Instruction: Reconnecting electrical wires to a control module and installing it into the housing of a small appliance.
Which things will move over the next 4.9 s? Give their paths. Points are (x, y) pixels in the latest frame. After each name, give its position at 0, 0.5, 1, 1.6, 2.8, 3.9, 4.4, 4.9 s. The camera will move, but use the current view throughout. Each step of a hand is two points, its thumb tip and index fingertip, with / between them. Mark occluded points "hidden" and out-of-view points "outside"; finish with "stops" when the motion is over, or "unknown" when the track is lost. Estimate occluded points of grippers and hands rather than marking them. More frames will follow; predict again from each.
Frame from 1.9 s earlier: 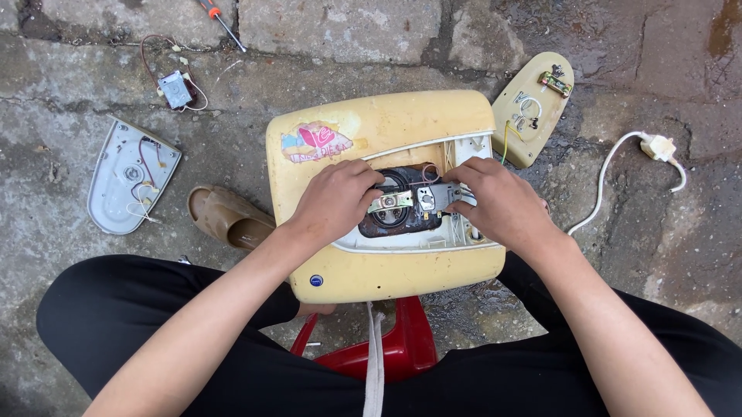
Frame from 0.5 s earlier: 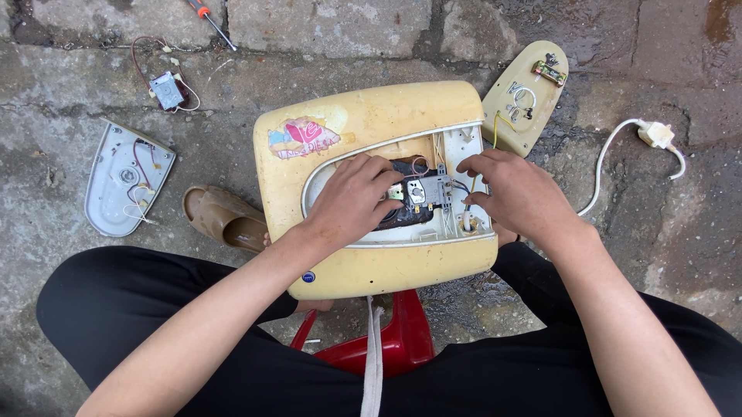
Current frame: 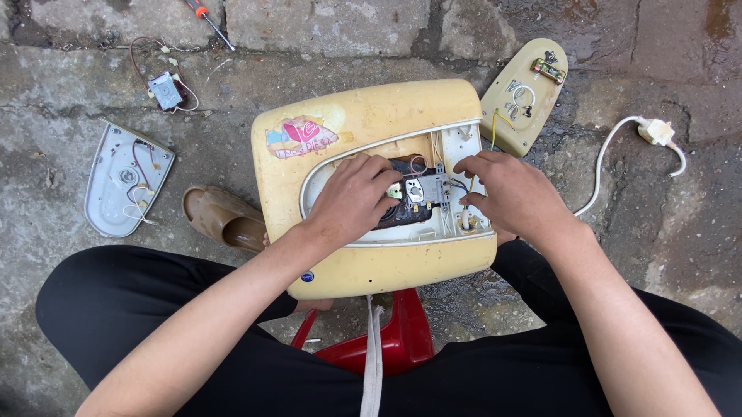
brown and white wire harness: (140, 185) (140, 185) (140, 185) (140, 185) (140, 185) (140, 185) (140, 185) (67, 185)
left hand: (394, 199)/(397, 179) (365, 182)/(372, 166) (351, 168)/(356, 153) (358, 213)/(359, 188) (362, 204)/(360, 188) (167, 285)/(170, 283) (176, 224)/(160, 209) (38, 187)/(48, 185)
right hand: (469, 197)/(463, 171) (461, 202)/(456, 175) (461, 195)/(455, 169) (448, 198)/(442, 173) (398, 197)/(393, 182) unknown

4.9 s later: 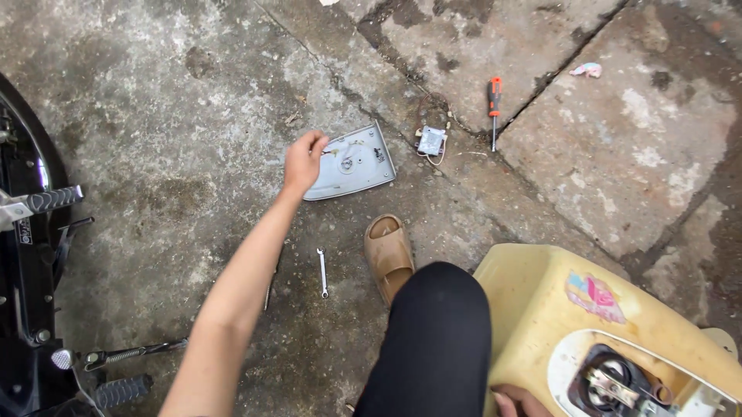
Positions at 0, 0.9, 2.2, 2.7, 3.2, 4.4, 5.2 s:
grey metal thermostat control module: outside outside outside outside outside outside (648, 413)
brown and white wire harness: (342, 151) outside outside outside outside outside outside
left hand: (327, 138)/(329, 140) (676, 346)/(658, 341) outside/(620, 402) outside outside/(598, 397) outside outside
right hand: (499, 395)/(496, 393) outside outside outside outside outside outside

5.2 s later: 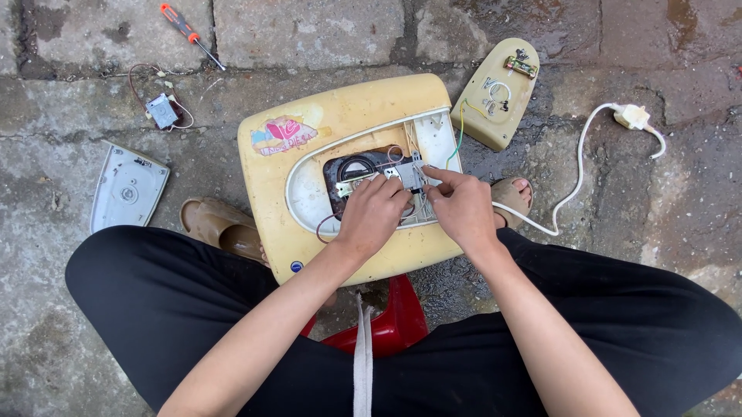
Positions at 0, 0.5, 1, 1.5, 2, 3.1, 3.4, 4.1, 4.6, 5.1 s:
grey metal thermostat control module: (405, 176) (405, 177) (407, 175) (408, 174) (413, 177) (400, 186) (407, 184) (358, 200) (342, 196) (343, 193)
brown and white wire harness: (400, 213) (405, 213) (411, 211) (418, 203) (423, 197) (423, 204) (428, 209) (405, 221) (383, 208) (380, 204)
left hand: (410, 199)/(402, 202) (407, 201)/(399, 205) (411, 200)/(401, 203) (413, 204)/(405, 194) (415, 204)/(411, 157) (398, 207)/(405, 152) (415, 205)/(402, 149) (357, 189)/(360, 170) (338, 187)/(341, 166) (338, 185)/(345, 167)
right hand: (433, 189)/(426, 171) (430, 190)/(425, 175) (433, 189)/(427, 176) (431, 184)/(428, 177) (427, 185)/(426, 176) (423, 208)/(446, 200) (435, 220)/(461, 201) (396, 233)/(420, 205) (381, 220)/(403, 189) (376, 221)/(396, 189)

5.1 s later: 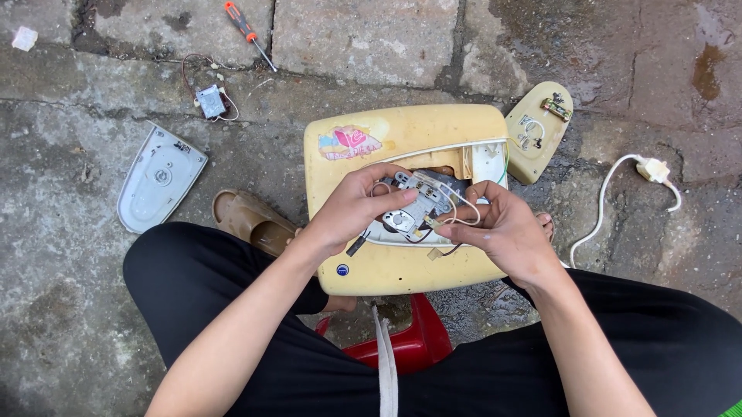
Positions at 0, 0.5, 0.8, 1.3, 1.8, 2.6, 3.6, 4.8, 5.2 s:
grey metal thermostat control module: (415, 205) (411, 186) (408, 176) (411, 175) (415, 182) (414, 184) (459, 190) (467, 198) (463, 197)
brown and white wire harness: (446, 220) (442, 199) (436, 187) (438, 188) (441, 193) (439, 197) (475, 213) (481, 220) (478, 220)
left hand: (415, 196)/(416, 180) (406, 177)/(403, 158) (401, 168)/(397, 149) (415, 168)/(410, 148) (420, 175)/(415, 153) (420, 178)/(415, 158) (469, 185)/(470, 165) (456, 208)/(467, 188) (453, 210)/(467, 184)
right hand: (442, 235)/(463, 208) (438, 212)/(462, 188) (431, 199)/(458, 178) (433, 200)/(466, 184) (437, 205)/(473, 186) (434, 207)/(468, 193) (484, 192)/(480, 191) (489, 211)/(487, 207) (491, 212)/(485, 207)

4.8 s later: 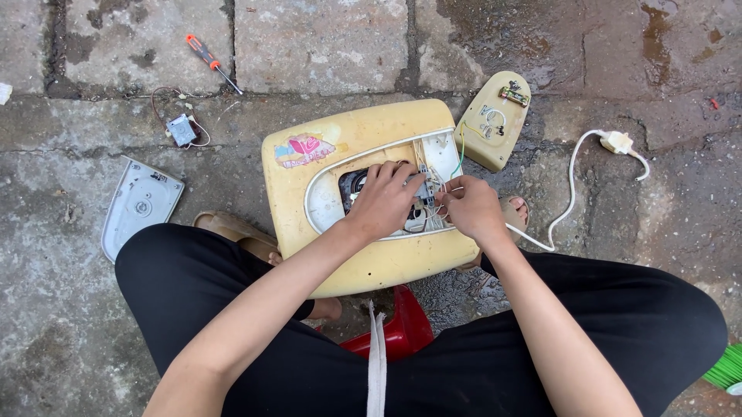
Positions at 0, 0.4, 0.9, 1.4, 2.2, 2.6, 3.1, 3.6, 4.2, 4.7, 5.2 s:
grey metal thermostat control module: (423, 188) (419, 187) (414, 188) (412, 184) (423, 170) (417, 165) (418, 152) stops
brown and white wire harness: (438, 206) (435, 207) (443, 201) (422, 216) (416, 210) (411, 204) (403, 194) stops
left hand: (414, 198)/(422, 178) (411, 200)/(421, 174) (412, 203)/(416, 174) (400, 222)/(398, 219) (381, 217)/(382, 219) (394, 197)/(409, 198) (397, 185)/(398, 175) stops
right hand: (444, 197)/(443, 193) (444, 197)/(440, 193) (453, 188)/(453, 188) (424, 183)/(440, 189) (423, 172)/(430, 172) (418, 169)/(425, 156) (417, 157)/(425, 138) (420, 156)/(431, 142) stops

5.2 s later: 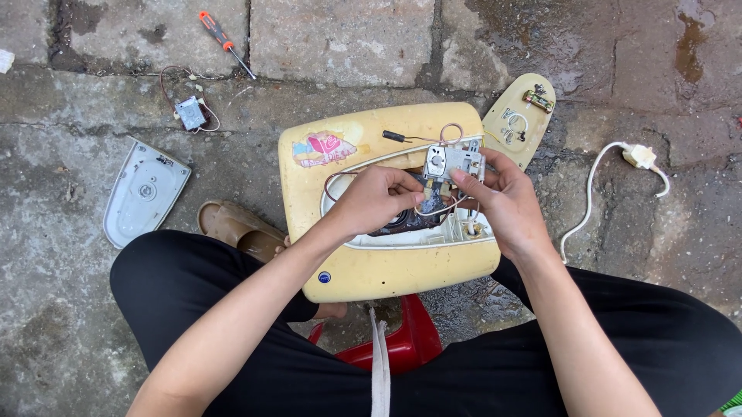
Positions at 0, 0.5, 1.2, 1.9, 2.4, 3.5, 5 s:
grey metal thermostat control module: (453, 163) (446, 168) (444, 177) (440, 184) (437, 188) (439, 183) (437, 182)
brown and white wire harness: (430, 205) (424, 207) (431, 216) (432, 219) (432, 222) (440, 221) (443, 217)
left hand: (420, 196)/(424, 191) (416, 197)/(419, 190) (426, 214)/(426, 161) (430, 216)/(423, 166) (428, 219)/(421, 171) (436, 209)/(423, 167) (438, 205)/(421, 165)
right hand: (448, 173)/(462, 154) (448, 176)/(459, 150) (444, 178)/(448, 159) (443, 184)/(450, 162) (438, 188)/(446, 164) (455, 185)/(468, 181) (459, 181)/(468, 177)

